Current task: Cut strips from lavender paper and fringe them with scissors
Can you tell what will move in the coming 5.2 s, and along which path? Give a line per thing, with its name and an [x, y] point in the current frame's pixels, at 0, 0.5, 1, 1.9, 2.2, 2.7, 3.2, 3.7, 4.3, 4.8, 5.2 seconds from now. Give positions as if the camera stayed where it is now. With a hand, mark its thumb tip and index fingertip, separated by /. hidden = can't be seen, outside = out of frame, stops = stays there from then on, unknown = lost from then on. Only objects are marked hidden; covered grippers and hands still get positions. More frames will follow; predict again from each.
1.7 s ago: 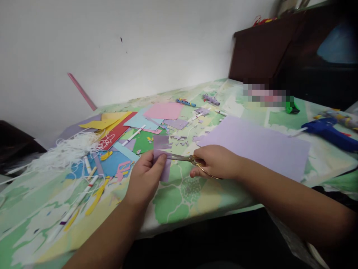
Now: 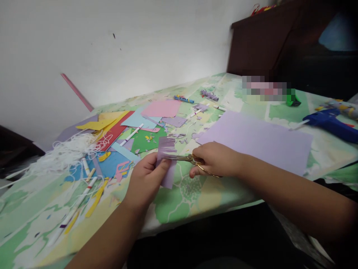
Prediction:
small lavender paper strip: [167, 159] [167, 159] [167, 159] [159, 155] [160, 155] [165, 159] [169, 161] stops
left hand: [172, 159]/[173, 158] [171, 159]/[173, 157] [168, 160]/[170, 161] [163, 156]/[166, 151] [164, 154]/[167, 151] [168, 156]/[171, 155] [173, 159]/[174, 156] [174, 162]/[177, 156] [173, 162]/[176, 160] [173, 161]/[175, 158] [170, 159]/[172, 155]

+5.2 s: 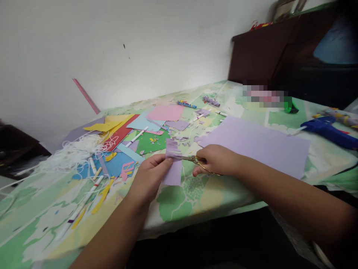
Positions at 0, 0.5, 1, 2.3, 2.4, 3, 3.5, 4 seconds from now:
small lavender paper strip: [174, 162] [173, 163] [164, 159] [169, 157] [171, 156] [172, 158] stops
left hand: [175, 159]/[177, 156] [174, 160]/[176, 159] [164, 156]/[167, 156] [168, 154]/[171, 153] [170, 155]/[172, 154] [171, 157]/[173, 158] stops

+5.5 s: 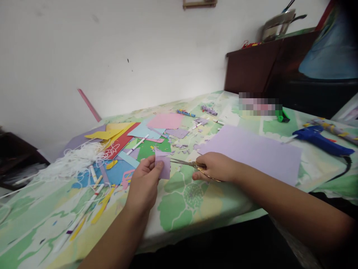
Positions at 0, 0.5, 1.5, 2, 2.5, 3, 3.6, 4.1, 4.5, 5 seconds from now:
small lavender paper strip: [163, 163] [174, 167] [174, 162] [173, 165] [173, 166] [173, 166] [173, 166] [172, 165] [172, 165] [163, 161]
left hand: [164, 160]/[163, 156] [172, 166]/[162, 167] [172, 166]/[163, 166] [172, 166]/[163, 167] [172, 166]/[162, 167] [172, 167]/[162, 169] [171, 168]/[161, 171] [171, 168]/[161, 170] [173, 167]/[171, 161] [164, 160]/[163, 157]

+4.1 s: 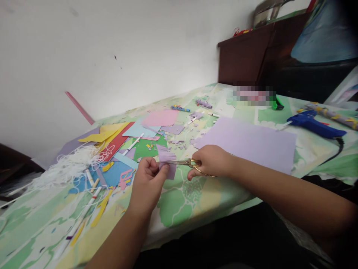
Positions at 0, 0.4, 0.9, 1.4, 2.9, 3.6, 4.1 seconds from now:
small lavender paper strip: [167, 162] [167, 162] [158, 159] [164, 164] [170, 169] stops
left hand: [167, 165]/[157, 168] [169, 164]/[167, 158] [159, 157]/[158, 154] [167, 162]/[160, 157] [172, 164]/[169, 160] [171, 164]/[166, 162] [171, 165]/[163, 161]

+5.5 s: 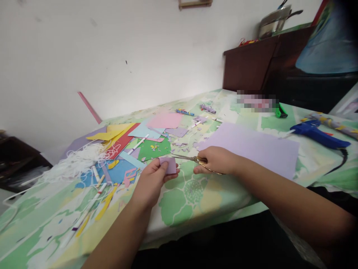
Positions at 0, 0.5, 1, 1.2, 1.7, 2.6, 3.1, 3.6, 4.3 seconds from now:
small lavender paper strip: [169, 165] [175, 168] [175, 168] [176, 167] [177, 168] stops
gold-handled scissors: [196, 159] [192, 164] stops
left hand: [170, 161]/[173, 161] [178, 166]/[181, 166] [178, 164]/[180, 164] [178, 164]/[181, 164] [179, 166]/[182, 164] [177, 165]/[180, 165] [178, 168]/[182, 165] [175, 166]/[179, 163] [175, 167]/[179, 165]
right hand: [193, 171]/[204, 167] [192, 180]/[202, 171] [192, 178]/[201, 170] [191, 178]/[201, 170] [189, 182]/[198, 171] [191, 182]/[201, 171] [189, 183]/[197, 170] [189, 182]/[200, 171] [190, 181]/[202, 172]

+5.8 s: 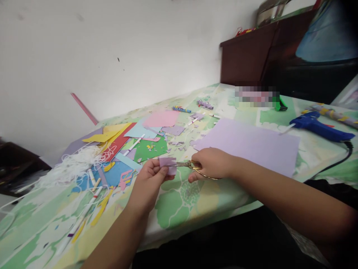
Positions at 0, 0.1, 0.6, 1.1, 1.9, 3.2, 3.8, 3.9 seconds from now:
left hand: [170, 165]/[168, 164] [170, 165]/[168, 163] [169, 167]/[159, 165] [168, 166]/[158, 164] [159, 161]/[160, 160] [166, 164]/[154, 165] [165, 166]/[151, 169] [165, 166]/[151, 169]

